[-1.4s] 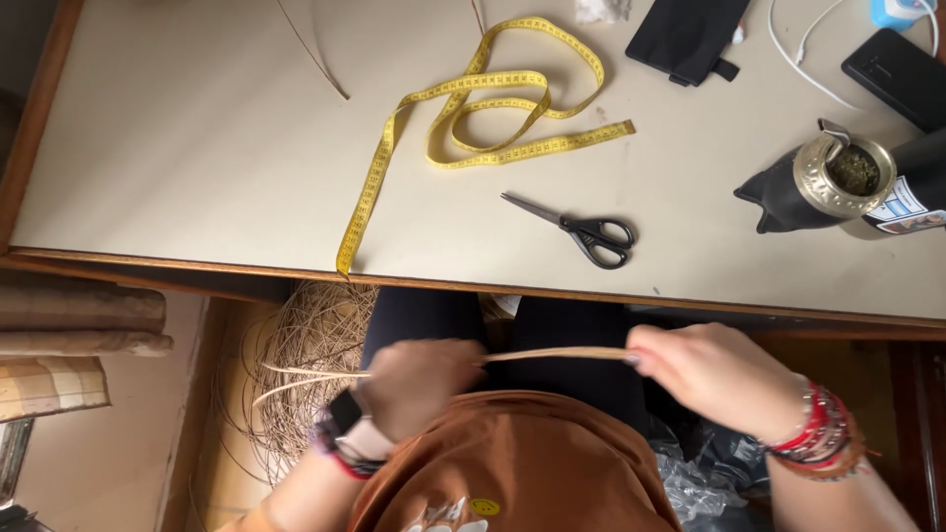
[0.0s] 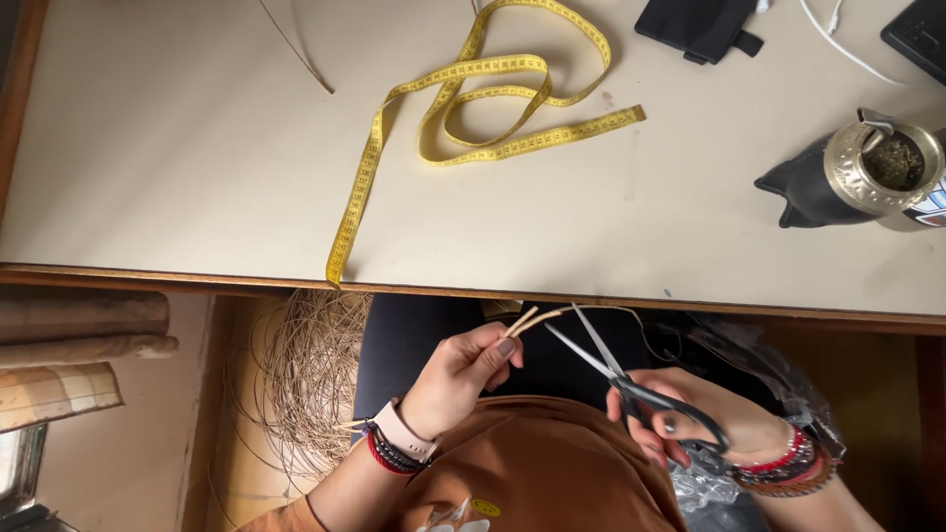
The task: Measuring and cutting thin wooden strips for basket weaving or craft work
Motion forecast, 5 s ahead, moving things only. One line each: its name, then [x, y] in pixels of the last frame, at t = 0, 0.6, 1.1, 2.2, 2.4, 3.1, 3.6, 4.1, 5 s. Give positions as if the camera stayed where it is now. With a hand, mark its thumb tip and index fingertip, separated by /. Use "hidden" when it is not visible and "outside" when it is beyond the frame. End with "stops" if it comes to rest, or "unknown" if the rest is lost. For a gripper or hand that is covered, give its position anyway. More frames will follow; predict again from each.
black-handled scissors: [628, 387] [614, 362] [589, 230] stops
bundle of thin wooden strips: [495, 343] [543, 372] [510, 328] [505, 321] [472, 294] [476, 315] [518, 379] [488, 324] [467, 415]
left hand: [510, 342]/[515, 369] [552, 387]/[556, 409] [516, 343]/[525, 372] [508, 330]/[532, 347] [481, 297]/[505, 290] [382, 251]/[392, 240] [497, 396]/[499, 406] [370, 341]/[356, 348] [594, 432]/[562, 386]
right hand: [656, 420]/[616, 423] [608, 398]/[604, 402] [569, 325]/[553, 299] [538, 308]/[520, 290] [527, 319]/[496, 289] [539, 350]/[536, 376] [599, 389]/[632, 395] [718, 357]/[755, 373] [579, 407]/[600, 413]

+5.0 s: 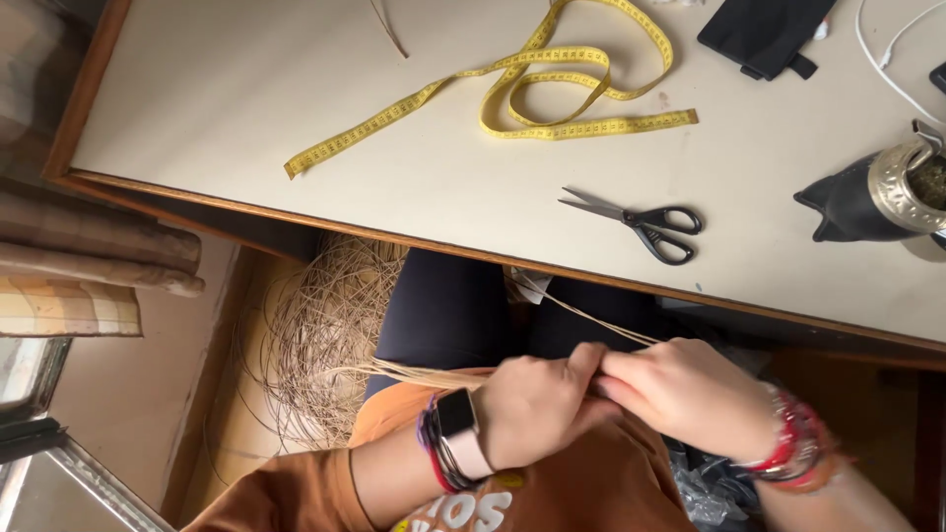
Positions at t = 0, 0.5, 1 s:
bundle of thin wooden strips: [495, 378] [547, 363] [534, 317]
left hand: [620, 405]/[593, 359] [554, 389]/[560, 313] [461, 308]/[437, 311]
right hand: [604, 385]/[622, 394] [655, 382]/[680, 397] [727, 378]/[760, 399]

